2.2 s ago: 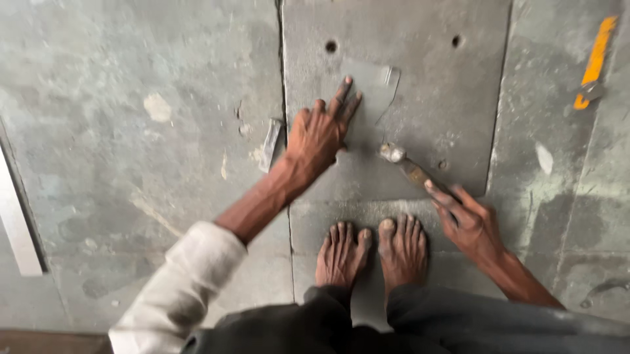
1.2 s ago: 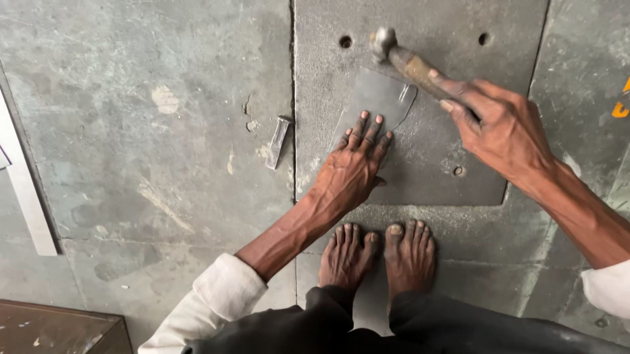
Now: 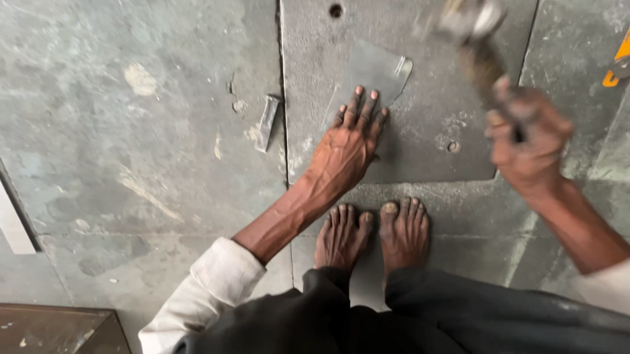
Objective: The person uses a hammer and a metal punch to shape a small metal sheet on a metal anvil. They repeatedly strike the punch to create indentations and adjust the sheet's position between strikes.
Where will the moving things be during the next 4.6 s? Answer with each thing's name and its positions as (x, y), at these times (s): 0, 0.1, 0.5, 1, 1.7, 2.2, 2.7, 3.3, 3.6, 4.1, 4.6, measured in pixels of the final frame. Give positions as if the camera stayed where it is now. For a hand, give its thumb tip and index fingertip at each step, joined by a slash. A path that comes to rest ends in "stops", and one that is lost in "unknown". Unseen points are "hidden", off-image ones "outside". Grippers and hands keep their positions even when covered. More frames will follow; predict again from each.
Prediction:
ball-peen hammer with wooden handle: (490, 79) (450, 96) (459, 107) (455, 101) (455, 115) (419, 174) (451, 216) (465, 230) (465, 230) (458, 205) (455, 206)
short steel punch (chisel): (267, 123) (267, 123) (267, 123) (267, 123) (267, 123) (267, 123) (267, 123) (275, 111) (328, 72) (371, 64) (368, 73)
small cut metal sheet: (369, 85) (370, 85) (373, 92) (371, 98) (367, 89) (368, 107) (376, 92) (346, 84) (338, 80) stops
left hand: (377, 160)/(382, 114) (379, 157)/(384, 109) (376, 149)/(385, 111) (371, 148)/(384, 110) (373, 150)/(385, 112) (338, 104)/(328, 82) (351, 127)/(376, 104) (278, 113)/(275, 101) (343, 83)/(326, 53) (375, 65)/(367, 47) (376, 78)/(365, 74)
right hand: (496, 105)/(494, 77) (470, 126)/(460, 99) (473, 132)/(466, 101) (466, 128)/(463, 100) (469, 145)/(463, 119) (435, 201)/(429, 179) (460, 220)/(460, 204) (369, 146)/(380, 94) (398, 144)/(405, 103) (443, 220)/(473, 185) (443, 222)/(473, 185)

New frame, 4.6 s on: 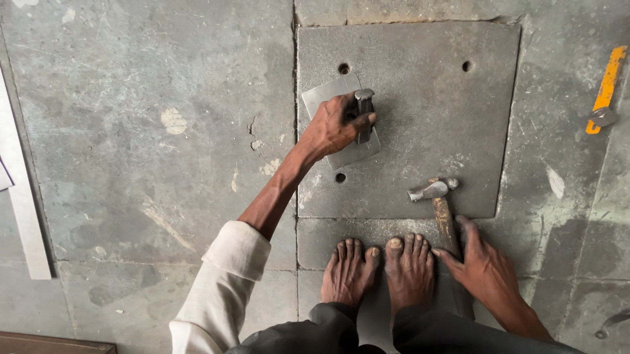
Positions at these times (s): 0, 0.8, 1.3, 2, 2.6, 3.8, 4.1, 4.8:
ball-peen hammer with wooden handle: (448, 236) (450, 178) (481, 238) (477, 180) (477, 185) (495, 259) (384, 223) (406, 126)
short steel punch (chisel): (364, 114) (376, 145) (352, 125) (335, 136) (356, 132) (267, 201) stops
small cut metal sheet: (342, 122) (342, 122) (342, 122) (342, 122) (342, 122) (352, 147) (356, 132) (337, 136)
left hand: (372, 118)/(362, 115) (373, 153)/(376, 133) (363, 131)/(362, 120) (348, 137)/(349, 130) (365, 144)/(365, 133) (363, 154)/(338, 110) (339, 139)/(327, 91) (350, 179)/(343, 139)
right hand: (439, 254)/(465, 218) (462, 207)/(475, 203) (467, 258)/(481, 249) (466, 206)/(482, 186) (463, 209)/(485, 193) (491, 280)/(497, 278) (390, 240)/(403, 222) (426, 154)/(411, 119)

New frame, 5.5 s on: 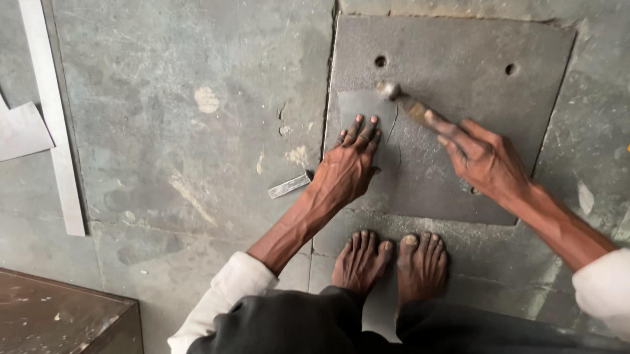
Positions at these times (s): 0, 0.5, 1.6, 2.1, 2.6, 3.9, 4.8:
ball-peen hammer with wooden handle: (431, 120) (431, 115) (491, 197) (450, 218) (443, 262) stops
short steel punch (chisel): (290, 185) (290, 185) (290, 185) (290, 185) (290, 185) (377, 129) (389, 110)
small cut metal sheet: (370, 128) (370, 131) (408, 123) (403, 127) (384, 121) stops
left hand: (375, 175)/(374, 135) (373, 175)/(374, 135) (380, 171)/(399, 147) (366, 178)/(393, 154) (299, 170)/(308, 156) (393, 144)/(396, 137) (397, 117)/(389, 114)
right hand: (447, 144)/(430, 117) (446, 134)/(433, 115) (498, 222)/(501, 192) (457, 242)/(456, 220) (479, 218)/(486, 208) (441, 196)/(453, 160) (452, 229)/(463, 193)

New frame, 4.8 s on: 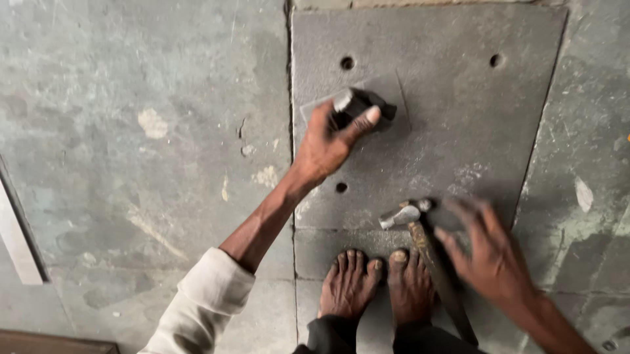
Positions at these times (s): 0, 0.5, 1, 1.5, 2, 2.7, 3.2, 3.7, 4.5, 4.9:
ball-peen hammer with wooden handle: (436, 267) (436, 267) (436, 267) (485, 252) (560, 249) (469, 258) (516, 310) (516, 310) (469, 243) (470, 255)
short steel punch (chisel): (362, 104) (370, 102) (369, 105) (378, 116) (351, 115) (344, 73) (375, 218) (350, 106) (375, 91) (372, 95)
small cut metal sheet: (356, 114) (356, 114) (356, 114) (356, 114) (356, 114) (356, 114) (376, 149) (401, 139) (409, 131) (409, 131)
left hand: (369, 118)/(361, 111) (380, 117)/(365, 114) (381, 121)/(370, 117) (387, 125)/(387, 112) (366, 114)/(367, 109) (349, 79)/(335, 66) (382, 223)/(381, 214) (365, 113)/(364, 104) (383, 109)/(376, 105) (381, 111)/(376, 103)
right hand: (441, 235)/(450, 194) (442, 250)/(450, 222) (454, 267)/(465, 243) (488, 284)/(504, 256) (524, 238)/(538, 222) (479, 255)/(484, 243) (408, 185)/(408, 150) (429, 177)/(442, 117) (455, 254)/(482, 223) (454, 254)/(482, 222)

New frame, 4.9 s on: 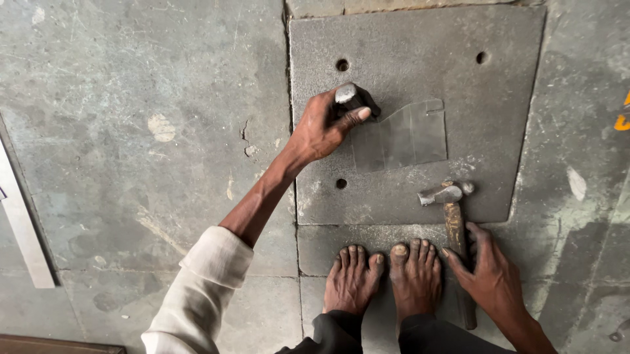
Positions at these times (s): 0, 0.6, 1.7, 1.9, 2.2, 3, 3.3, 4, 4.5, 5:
ball-peen hammer with wooden handle: (458, 250) (477, 253) (475, 170) (518, 220) (506, 242) (520, 223) outside (501, 243) (487, 227) (476, 161)
short steel punch (chisel): (358, 100) (359, 99) (358, 127) (358, 91) (369, 97) (374, 96) (374, 113) (360, 95) (356, 107) (370, 117)
left hand: (368, 116)/(364, 109) (370, 114)/(365, 106) (367, 130)/(366, 116) (368, 110)/(357, 105) (379, 117)/(369, 109) (382, 119)/(369, 112) (381, 127)/(375, 116) (374, 109)/(365, 103) (369, 122)/(358, 110) (371, 131)/(376, 106)
right hand: (448, 255)/(474, 222) (471, 267)/(478, 261) (486, 193)/(507, 164) (501, 231)/(516, 221) (491, 253)/(500, 248) (497, 238)/(514, 235) (513, 200)/(534, 177) (483, 261)/(491, 252) (476, 250)/(489, 245) (475, 189)/(494, 160)

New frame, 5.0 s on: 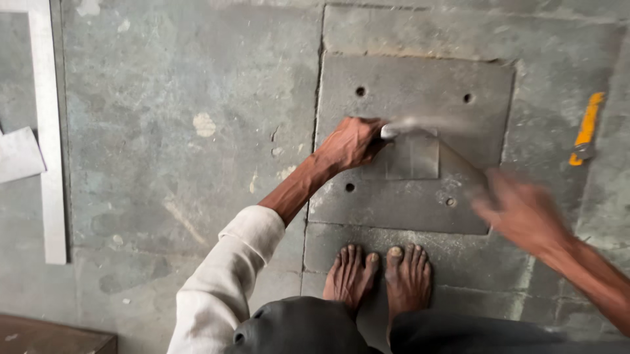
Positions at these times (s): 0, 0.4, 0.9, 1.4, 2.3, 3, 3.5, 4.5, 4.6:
ball-peen hammer with wooden handle: (472, 175) (502, 220) (568, 198) (438, 167) (451, 241) (451, 241) (451, 241) (573, 253) (552, 205)
short steel punch (chisel): (385, 134) (387, 118) (398, 128) (412, 204) (341, 162) (321, 117) (374, 81) (373, 86) (373, 90)
small cut metal sheet: (402, 156) (402, 156) (402, 156) (402, 156) (357, 135) (390, 158) (396, 131) (403, 132) (403, 132)
left hand: (384, 145)/(390, 125) (393, 131)/(378, 128) (398, 138)/(398, 119) (410, 213)/(400, 196) (353, 156)/(342, 138) (336, 122)/(332, 124) (383, 101)/(377, 91) (381, 104)/(370, 101) (381, 104)/(369, 102)
right hand: (471, 201)/(487, 178) (490, 246)/(503, 245) (492, 215)/(505, 203) (454, 192)/(448, 162) (379, 164)/(380, 132) (394, 160)/(391, 120) (408, 157)/(398, 127) (458, 230)/(464, 218) (467, 207)/(473, 193)

